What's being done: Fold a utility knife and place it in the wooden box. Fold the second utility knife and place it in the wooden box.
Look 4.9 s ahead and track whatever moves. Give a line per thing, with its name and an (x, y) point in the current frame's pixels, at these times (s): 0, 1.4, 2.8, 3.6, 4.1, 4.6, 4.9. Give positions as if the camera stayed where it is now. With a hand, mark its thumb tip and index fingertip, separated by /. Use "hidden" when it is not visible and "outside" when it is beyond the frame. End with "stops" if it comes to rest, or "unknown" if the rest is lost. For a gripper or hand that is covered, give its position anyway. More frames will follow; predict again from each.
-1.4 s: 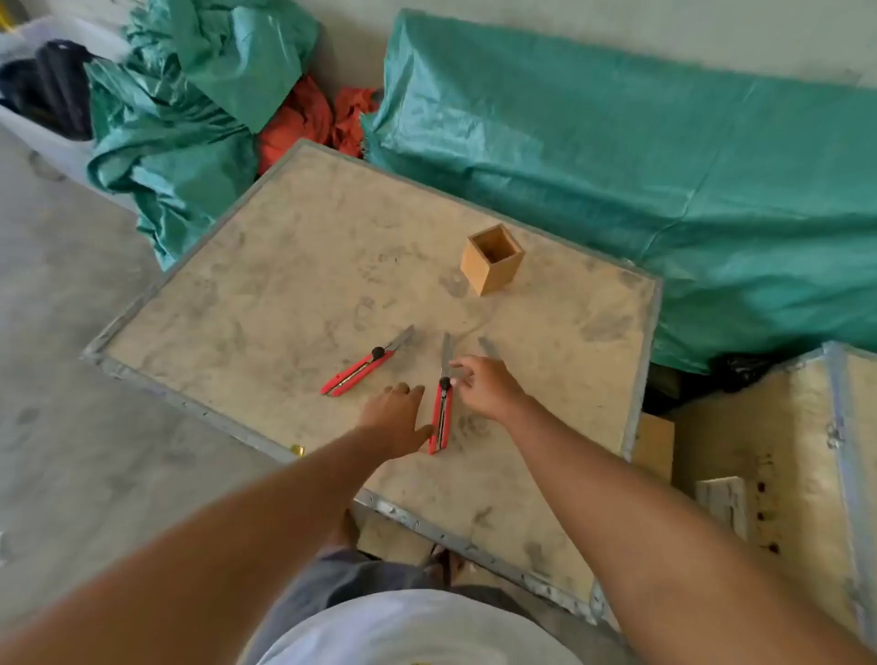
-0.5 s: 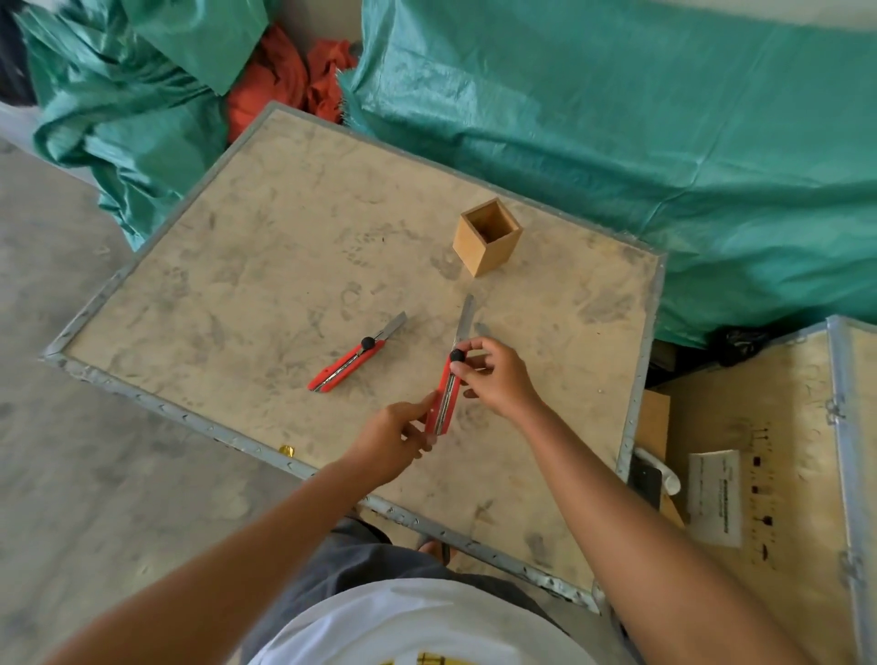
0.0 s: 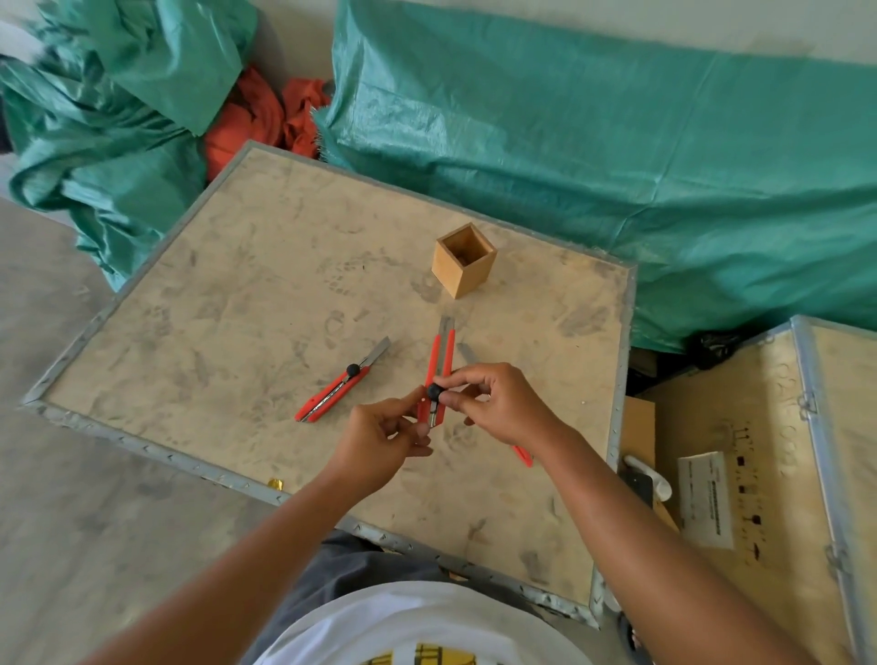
red utility knife: (438, 377) (469, 330) (481, 248) stops
red utility knife: (340, 384) (340, 384) (340, 384) (344, 387) (338, 384) (400, 327) (433, 302)
left hand: (422, 431)/(430, 392) (445, 390)/(459, 349) (447, 278)/(433, 250) (321, 428)/(324, 403) (307, 427)/(315, 396) (362, 382)/(375, 345) (413, 356)/(421, 327)
right hand: (442, 397)/(434, 379) (466, 336)/(468, 331) (484, 272)/(489, 250) (351, 382)/(356, 364) (347, 365)/(349, 361) (406, 302)/(408, 293) (433, 332)/(427, 317)

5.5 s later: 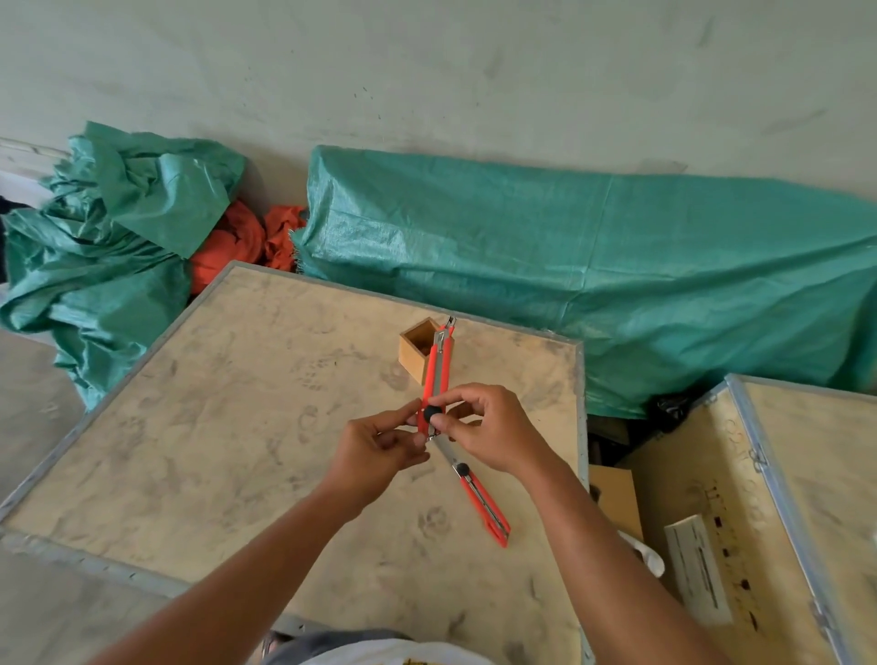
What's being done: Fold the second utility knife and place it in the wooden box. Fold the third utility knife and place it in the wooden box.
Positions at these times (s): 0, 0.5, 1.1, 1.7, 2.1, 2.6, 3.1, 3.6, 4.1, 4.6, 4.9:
red utility knife: (436, 383) (433, 365) (444, 311) (428, 336) stops
red utility knife: (473, 488) (473, 488) (473, 488) (473, 488) (473, 488) (473, 488) (472, 487) (455, 419) (434, 363) (424, 355) (420, 366)
left hand: (422, 442)/(425, 406) (414, 420)/(417, 386) (424, 350)/(420, 328) (423, 357)/(404, 333) (427, 365)/(411, 340) (476, 500)/(451, 475) (484, 513)/(482, 501) (443, 459)/(452, 424) (415, 406)/(424, 371) (402, 400)/(413, 373) (406, 393)/(417, 370)
right hand: (433, 417)/(430, 401) (420, 393)/(431, 386) (447, 317)/(442, 304) (430, 337)/(429, 326) (453, 358)/(453, 345) (481, 446)/(469, 439) (472, 477)/(460, 466) (459, 407)/(457, 393) (445, 344)/(440, 326) (439, 338)/(434, 320) (428, 361)/(419, 349)

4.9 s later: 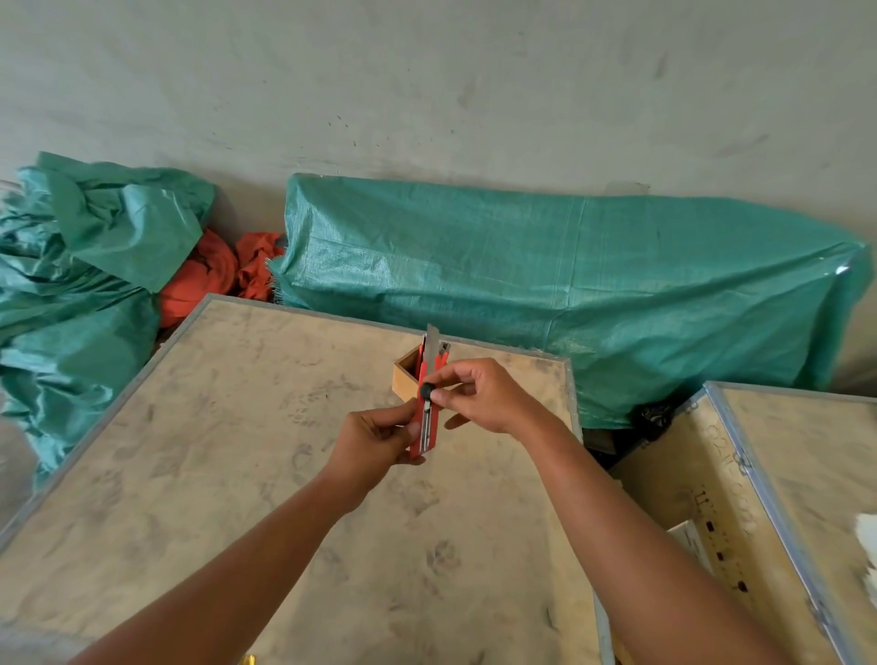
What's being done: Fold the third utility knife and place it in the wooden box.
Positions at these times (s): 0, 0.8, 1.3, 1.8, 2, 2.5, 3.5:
red utility knife: (428, 400) (437, 394) (435, 382) (435, 374) (436, 376) (450, 329) (423, 353)
left hand: (417, 431)/(427, 407) (423, 423)/(432, 399) (433, 433)/(438, 391) (433, 429)/(436, 388) (431, 431)/(436, 388) (414, 379)/(404, 348) (421, 384)/(401, 356)
right hand: (436, 395)/(426, 383) (439, 422)/(432, 406) (430, 411)/(429, 391) (424, 403)/(438, 393) (437, 382)/(438, 371) (453, 343)/(448, 323) (427, 376)/(431, 354)

